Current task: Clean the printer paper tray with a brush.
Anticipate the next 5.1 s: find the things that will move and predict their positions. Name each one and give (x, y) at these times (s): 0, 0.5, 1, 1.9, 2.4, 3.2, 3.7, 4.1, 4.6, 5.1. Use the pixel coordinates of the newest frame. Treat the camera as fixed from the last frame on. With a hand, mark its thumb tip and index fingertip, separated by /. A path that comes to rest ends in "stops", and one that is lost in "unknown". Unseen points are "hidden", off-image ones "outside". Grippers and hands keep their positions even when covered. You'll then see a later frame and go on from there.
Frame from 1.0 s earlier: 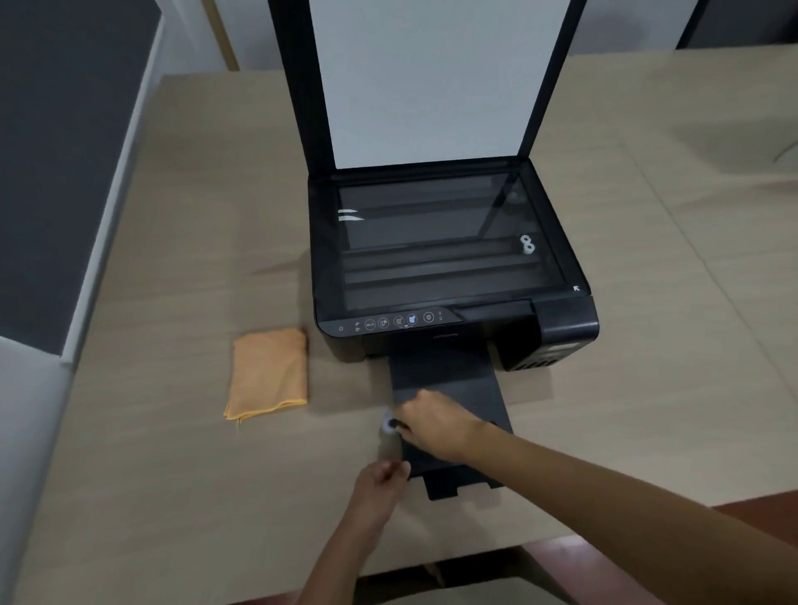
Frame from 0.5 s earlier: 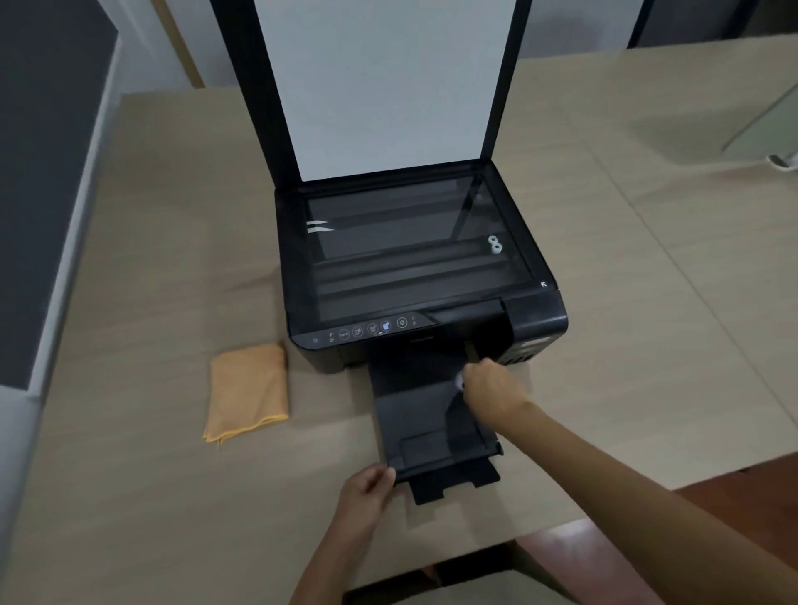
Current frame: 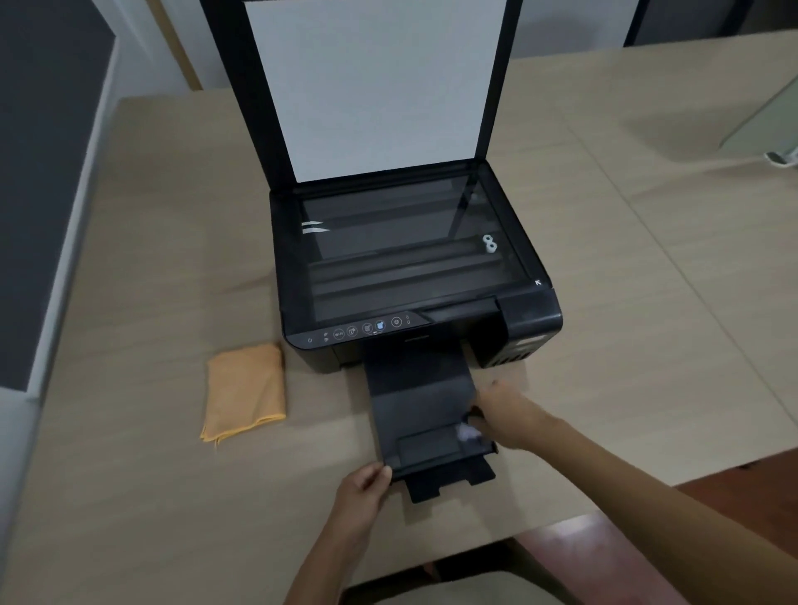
small black brush with pale bristles: (471, 424) (466, 423) (415, 460) (416, 422) (365, 399) (438, 418) (487, 458) (444, 468) (435, 431) (436, 414)
left hand: (392, 469)/(400, 477) (390, 474)/(399, 477) (389, 473)/(398, 482) (388, 474)/(395, 468) (388, 474)/(396, 482) (390, 474)/(388, 467) (389, 476)/(384, 469) (391, 473)/(387, 466) stops
right hand: (475, 413)/(480, 419) (472, 421)/(475, 420) (414, 460)/(435, 471) (421, 418)/(432, 424) (376, 394)/(378, 395) (436, 416)/(438, 420) (489, 455)/(502, 459) (447, 463)/(463, 465) (437, 431)/(449, 435) (443, 410)/(451, 414)

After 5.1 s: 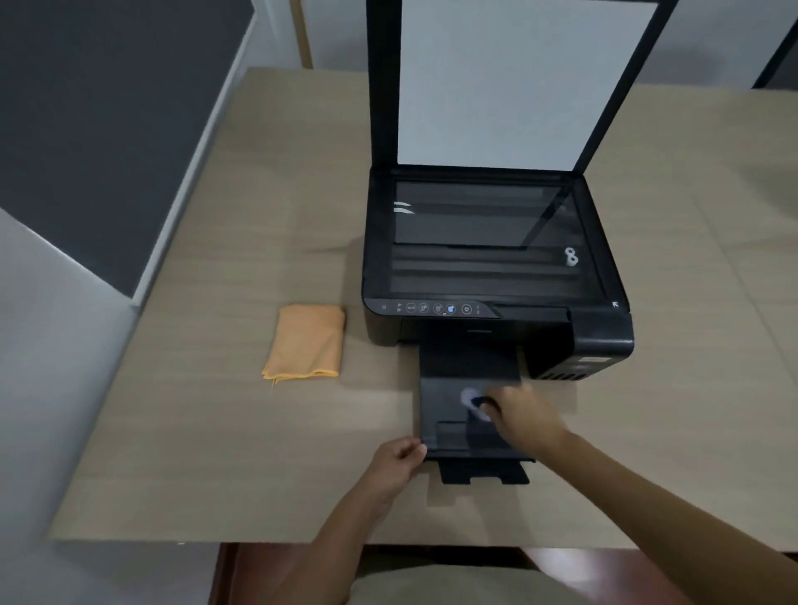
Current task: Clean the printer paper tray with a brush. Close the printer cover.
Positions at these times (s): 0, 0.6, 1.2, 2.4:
small black brush with pale bristles: (480, 403) (316, 418) (292, 429) (327, 404)
black printer cover with white lining: (501, 85) (501, 85) (501, 85) (521, 108)
left hand: (424, 447)/(424, 444) (308, 418)/(311, 413) (277, 415)/(255, 406) (372, 26)/(374, 67)
right hand: (486, 401)/(492, 408) (338, 403)/(340, 406) (321, 417)/(319, 402) (711, 59)/(669, 72)

